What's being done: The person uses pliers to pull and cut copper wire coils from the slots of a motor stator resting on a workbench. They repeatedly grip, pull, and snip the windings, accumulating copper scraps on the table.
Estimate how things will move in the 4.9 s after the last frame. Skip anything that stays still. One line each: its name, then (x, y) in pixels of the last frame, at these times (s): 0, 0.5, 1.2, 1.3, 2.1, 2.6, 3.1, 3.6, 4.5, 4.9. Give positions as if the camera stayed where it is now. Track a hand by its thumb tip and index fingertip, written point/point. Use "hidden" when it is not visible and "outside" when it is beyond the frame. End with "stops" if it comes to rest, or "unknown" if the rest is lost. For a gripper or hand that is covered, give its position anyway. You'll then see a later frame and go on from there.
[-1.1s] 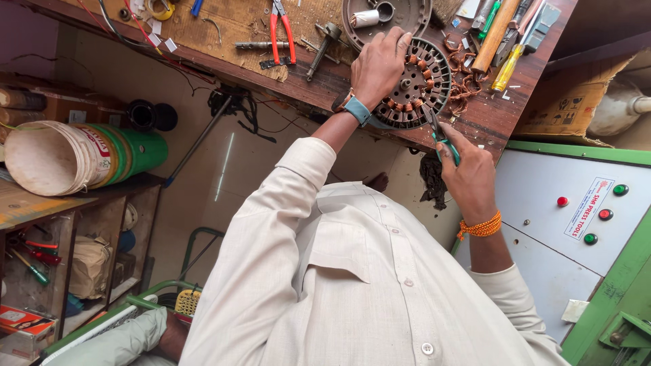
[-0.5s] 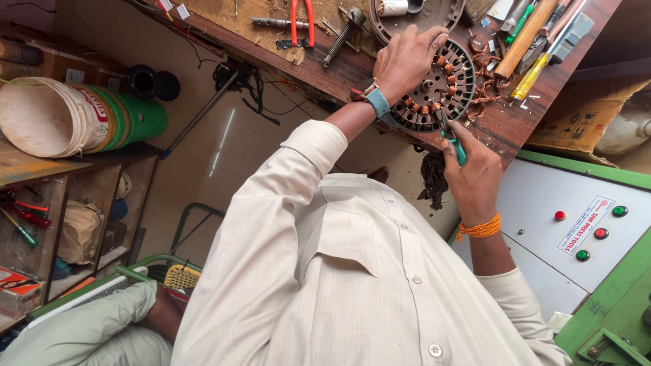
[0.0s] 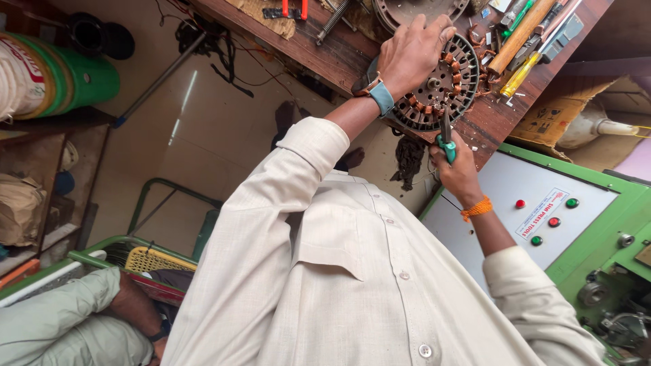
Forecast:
green-handled cutting pliers: (447, 138) (464, 137) (472, 121) (482, 120) (444, 145) (446, 136) (449, 149) (477, 121) (441, 134) (436, 137)
round motor stator with copper coils: (434, 82) (436, 75) (428, 71) (429, 72) (432, 77) (437, 76) (435, 72) (432, 74) stops
small copper wire coil: hidden hidden hidden hidden (439, 104) (441, 103) (460, 122) hidden hidden hidden
left hand: (453, 29)/(446, 22) (455, 21)/(439, 16) (434, 25)/(415, 30) (438, 24)/(420, 22) (459, 26)/(457, 15) (465, 26)/(466, 14) (465, 23)/(463, 13) (437, 17)/(440, 3) (455, 35)/(450, 27) (459, 37)/(456, 29)
right hand: (433, 149)/(437, 148) (451, 132)/(459, 136) (493, 116)/(479, 114) (497, 121)/(487, 115) (436, 146)/(450, 122) (432, 149)/(446, 148) (436, 140)/(442, 140) (486, 112)/(489, 106) (438, 138)/(452, 122) (426, 141)/(435, 138)

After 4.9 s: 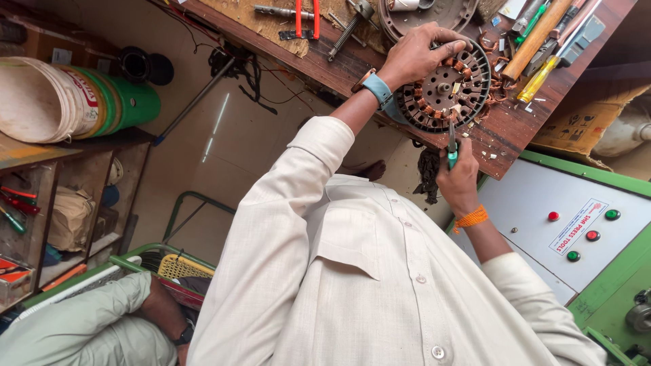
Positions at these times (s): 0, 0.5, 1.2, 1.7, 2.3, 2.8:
green-handled cutting pliers: (452, 144) (479, 141) (459, 147) (456, 141) (481, 144) (510, 126)
left hand: (468, 45)/(466, 37) (461, 36)/(457, 26) (460, 38)/(457, 30) (468, 40)/(462, 36) (475, 31)/(473, 19) (448, 42)/(457, 34)
right hand: (442, 149)/(451, 145) (464, 131)/(473, 147) (460, 154)/(470, 135) (440, 160)/(449, 147) (465, 130)/(473, 141) (513, 135)/(519, 117)

